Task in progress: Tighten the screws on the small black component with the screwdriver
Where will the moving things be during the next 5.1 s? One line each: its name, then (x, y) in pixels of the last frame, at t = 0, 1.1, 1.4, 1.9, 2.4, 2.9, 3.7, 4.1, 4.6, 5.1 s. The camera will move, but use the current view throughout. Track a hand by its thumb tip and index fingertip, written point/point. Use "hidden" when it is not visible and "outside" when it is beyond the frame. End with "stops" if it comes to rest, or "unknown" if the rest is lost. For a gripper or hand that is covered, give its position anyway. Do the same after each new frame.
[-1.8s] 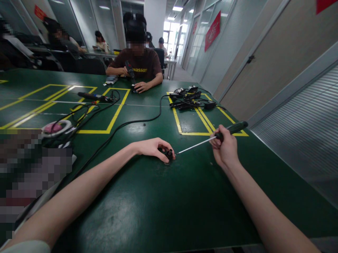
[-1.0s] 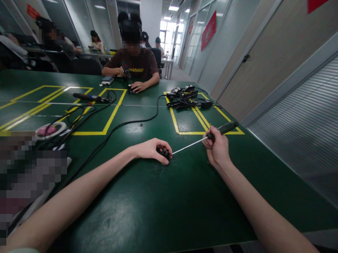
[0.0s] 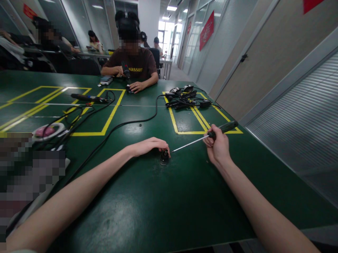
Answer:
green-handled screwdriver: (211, 134) (216, 134) (214, 134) (217, 134) (220, 139) (211, 135) (199, 129) (197, 128) (190, 124) (191, 128)
left hand: (169, 146)/(169, 157) (157, 154)/(168, 155) (161, 165)/(171, 159) (168, 167)/(171, 156) (169, 166)/(171, 157) stops
right hand: (209, 124)/(211, 133) (217, 121)/(214, 133) (217, 121)/(214, 133) (218, 121)/(217, 134) (220, 125)/(219, 136) (204, 124)/(207, 129) (188, 117)/(197, 127) (184, 120)/(193, 132) (175, 126)/(188, 111) (182, 123)/(201, 83)

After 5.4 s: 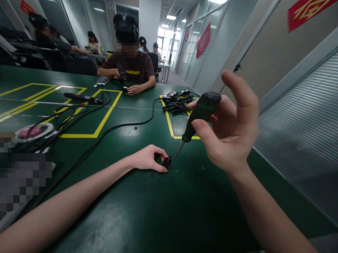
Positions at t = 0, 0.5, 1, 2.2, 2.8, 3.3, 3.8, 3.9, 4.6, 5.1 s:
green-handled screwdriver: (187, 136) (189, 139) (193, 140) (190, 137) stops
left hand: (166, 173)/(168, 166) (166, 173)/(167, 166) (166, 173)/(168, 166) (170, 172)/(165, 166) (170, 171)/(164, 168) (166, 174)/(167, 166) (165, 169)/(161, 163) (165, 169)/(161, 164) (165, 168)/(161, 164) (165, 167)/(163, 162)
right hand: (190, 123)/(207, 88) (216, 111)/(212, 101) (207, 114)/(206, 100) (205, 116)/(211, 86) (194, 117)/(208, 92) (197, 117)/(207, 87) stops

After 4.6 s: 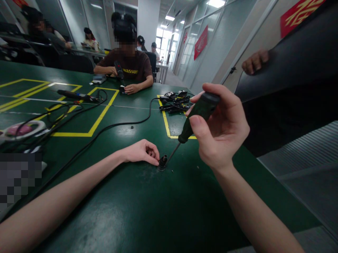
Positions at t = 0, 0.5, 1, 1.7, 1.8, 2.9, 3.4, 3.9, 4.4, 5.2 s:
left hand: (160, 167)/(157, 163) (160, 166)/(158, 161) (159, 166)/(164, 162) (160, 167)/(164, 162) (160, 167)/(164, 162) (161, 176)/(163, 163) stops
right hand: (189, 118)/(200, 89) (189, 119)/(200, 89) (195, 116)/(199, 89) (200, 113)/(207, 93) (201, 113)/(207, 92) (207, 119)/(217, 104) (211, 115)/(216, 101) (207, 114)/(217, 101) (210, 115)/(218, 100) (200, 116)/(217, 92)

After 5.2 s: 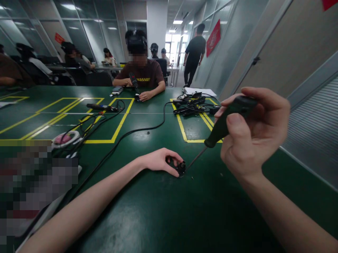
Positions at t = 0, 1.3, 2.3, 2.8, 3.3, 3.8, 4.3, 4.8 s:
left hand: (179, 180)/(183, 168) (177, 172)/(184, 167) (180, 174)/(175, 168) stops
right hand: (225, 119)/(244, 92) (232, 120)/(239, 96) (230, 120)/(239, 95) (231, 121)/(239, 96) (235, 121)/(242, 96) (236, 122)/(247, 96) (219, 122)/(239, 96) (225, 123)/(241, 90)

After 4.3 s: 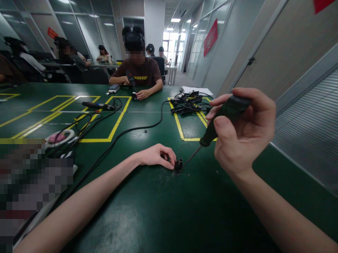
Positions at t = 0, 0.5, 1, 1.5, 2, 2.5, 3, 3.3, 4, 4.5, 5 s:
left hand: (175, 172)/(172, 167) (176, 172)/(172, 167) (176, 172)/(172, 167) (174, 172)/(172, 166) (176, 170)/(174, 164) (175, 170)/(181, 164) stops
right hand: (213, 120)/(232, 95) (219, 121)/(234, 89) (225, 122)/(245, 88) (219, 118)/(234, 97) (221, 117)/(232, 95) (232, 118)/(233, 93) (225, 117)/(240, 88) (231, 119)/(238, 97) (234, 116)/(235, 96) (222, 118)/(237, 88) (211, 123)/(233, 97)

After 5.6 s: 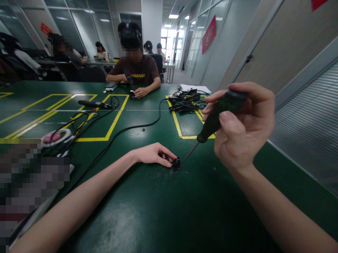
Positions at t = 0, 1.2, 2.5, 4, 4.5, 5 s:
green-handled screwdriver: (203, 137) (201, 137) (203, 137) (199, 136) (200, 135) (192, 134)
left hand: (171, 169)/(178, 162) (174, 174)/(177, 164) stops
right hand: (218, 116)/(232, 92) (221, 114)/(231, 87) (225, 113)/(229, 89) (209, 117)/(221, 90) (182, 129)/(222, 88) (181, 135)/(198, 79)

